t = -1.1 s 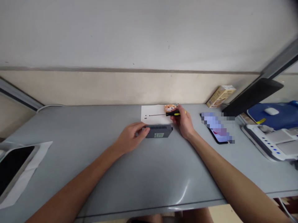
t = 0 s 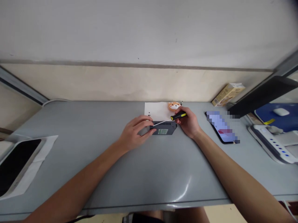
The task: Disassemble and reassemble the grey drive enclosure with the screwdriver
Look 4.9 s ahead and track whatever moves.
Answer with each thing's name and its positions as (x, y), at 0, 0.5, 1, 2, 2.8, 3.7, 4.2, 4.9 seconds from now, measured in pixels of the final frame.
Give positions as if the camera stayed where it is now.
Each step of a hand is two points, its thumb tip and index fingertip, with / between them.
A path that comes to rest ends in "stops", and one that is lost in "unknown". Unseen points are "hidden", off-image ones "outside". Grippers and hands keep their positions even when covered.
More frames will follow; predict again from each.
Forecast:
black and yellow screwdriver: (173, 118) (169, 112) (167, 113) (191, 111) (189, 115) (177, 108) (168, 113) (175, 109)
grey drive enclosure cover: (163, 128) (163, 128) (163, 128) (167, 127) (169, 128) (172, 127) (176, 130) (170, 130)
small black screw: (149, 113) (149, 113) (150, 111) (171, 114) hidden hidden hidden hidden
small black screw: (150, 115) (150, 115) (150, 115) (150, 115) (150, 115) (150, 115) (150, 115) (156, 109)
left hand: (153, 130)/(154, 127) (150, 129)/(152, 129) (151, 129)/(153, 129) (159, 122)/(159, 124) (167, 128)/(171, 126) (170, 130)/(176, 128) (173, 135)/(181, 131) (164, 133)/(170, 127)
right hand: (180, 107)/(178, 113) (176, 107)/(171, 111) (174, 109)/(169, 111) (199, 103)/(198, 107) (196, 105)/(196, 108) (186, 101)/(181, 106) (174, 108)/(171, 111) (184, 101)/(179, 107)

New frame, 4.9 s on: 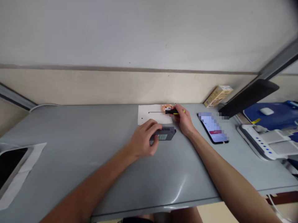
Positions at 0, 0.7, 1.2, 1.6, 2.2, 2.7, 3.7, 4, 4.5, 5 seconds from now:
black and yellow screwdriver: (168, 112) (173, 110) (176, 110) (175, 116) (173, 119) (173, 118) (166, 113) (178, 115) stops
grey drive enclosure cover: (163, 134) (170, 140) (168, 138) (165, 135) (165, 134) (165, 133) (158, 132) stops
small black screw: (149, 113) (154, 110) (156, 111) (157, 124) (155, 130) hidden hidden hidden hidden hidden
small black screw: (142, 118) (142, 118) (142, 118) (142, 118) (142, 118) (142, 118) (148, 116) (162, 122) hidden hidden
left hand: (157, 137)/(163, 130) (165, 151)/(167, 134) (159, 140)/(161, 135) (153, 126)/(154, 134) (149, 130)/(154, 129) (148, 133)/(156, 133) (150, 137)/(157, 133) (152, 134)/(157, 131) (157, 134)/(161, 129) (157, 133)/(162, 129)
right hand: (176, 105)/(171, 110) (182, 103)/(178, 108) (183, 104)/(181, 108) (182, 106)/(180, 110) (178, 108)/(175, 114) (178, 107)/(176, 113) (178, 103)/(172, 111) (184, 107)/(184, 111) stops

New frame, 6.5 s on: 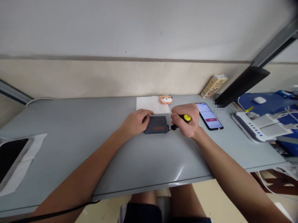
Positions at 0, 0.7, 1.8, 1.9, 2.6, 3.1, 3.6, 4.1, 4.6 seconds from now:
black and yellow screwdriver: (178, 123) (175, 123) (173, 124) (168, 125) (163, 130) (161, 133) (164, 131) (164, 130) (181, 109)
left hand: (149, 116)/(154, 115) (146, 115)/(151, 117) (150, 120)/(155, 122) (150, 120)/(155, 122) (150, 120)/(154, 123) (148, 118)/(154, 121) (149, 118)/(154, 122) (149, 119)/(154, 122) (157, 123)/(157, 123)
right hand: (173, 115)/(182, 125) (171, 114)/(177, 126) (172, 111)/(174, 124) (167, 112)/(169, 125) (163, 118)/(165, 131) (163, 124)/(165, 135) (166, 121)/(168, 133) (168, 119)/(168, 131) (189, 96)/(182, 107)

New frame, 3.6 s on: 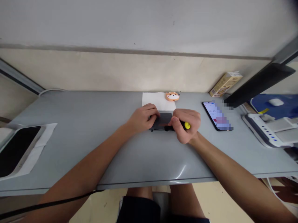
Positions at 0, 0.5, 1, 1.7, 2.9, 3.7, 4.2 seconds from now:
black and yellow screwdriver: (170, 128) (171, 127) (189, 106) (187, 103) (180, 111) (175, 120) (181, 114)
grey drive enclosure cover: (162, 121) (162, 121) (161, 122) (158, 122) (150, 127) (150, 128) (152, 129)
left hand: (154, 114)/(159, 118) (155, 115)/(160, 119) (162, 119)/(162, 119) (150, 103)/(150, 104) (154, 111)/(159, 115) (153, 113)/(159, 117) (161, 121)/(165, 124)
right hand: (173, 118)/(174, 130) (176, 115)/(174, 128) (199, 92)/(191, 104) (196, 91)/(189, 99) (184, 98)/(181, 109) (177, 104)/(176, 118) (184, 98)/(182, 112)

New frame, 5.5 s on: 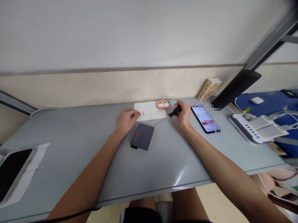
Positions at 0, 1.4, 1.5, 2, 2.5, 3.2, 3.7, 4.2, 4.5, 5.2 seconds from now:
black and yellow screwdriver: (172, 114) (176, 120) (176, 121) (162, 126) (180, 113) (177, 116) (174, 119) (159, 119) (158, 117) (147, 109)
grey drive enclosure cover: (142, 136) (153, 130) (155, 130) (158, 129) (165, 127) (173, 127) stops
left hand: (140, 113)/(140, 114) (148, 140)/(154, 123) (151, 140)/(155, 123) (155, 140)/(157, 122) (151, 137)/(155, 122) (146, 133)/(152, 123) (141, 122)/(145, 123) (138, 123)/(143, 125) (139, 124)/(143, 126) (140, 124)/(141, 127)
right hand: (178, 101)/(175, 109) (175, 107)/(177, 119) (175, 107)/(177, 119) (166, 112)/(166, 123) (184, 100)/(182, 110) (181, 102)/(180, 113) (177, 104)/(178, 115) (162, 108)/(162, 117) (160, 107)/(161, 115) (149, 92)/(151, 99)

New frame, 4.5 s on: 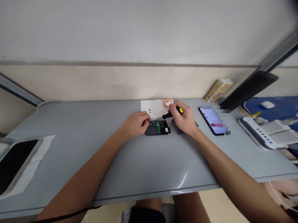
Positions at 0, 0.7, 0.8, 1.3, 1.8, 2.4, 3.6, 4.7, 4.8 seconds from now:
black and yellow screwdriver: (168, 115) (158, 106) (159, 106) (159, 107) (157, 106) (158, 105) (161, 106) stops
right hand: (170, 105)/(171, 113) (161, 88)/(162, 95) (163, 89)/(163, 97) (167, 88)/(160, 95) (165, 88)/(160, 96) (170, 87)/(162, 95) (178, 87)/(163, 99) stops

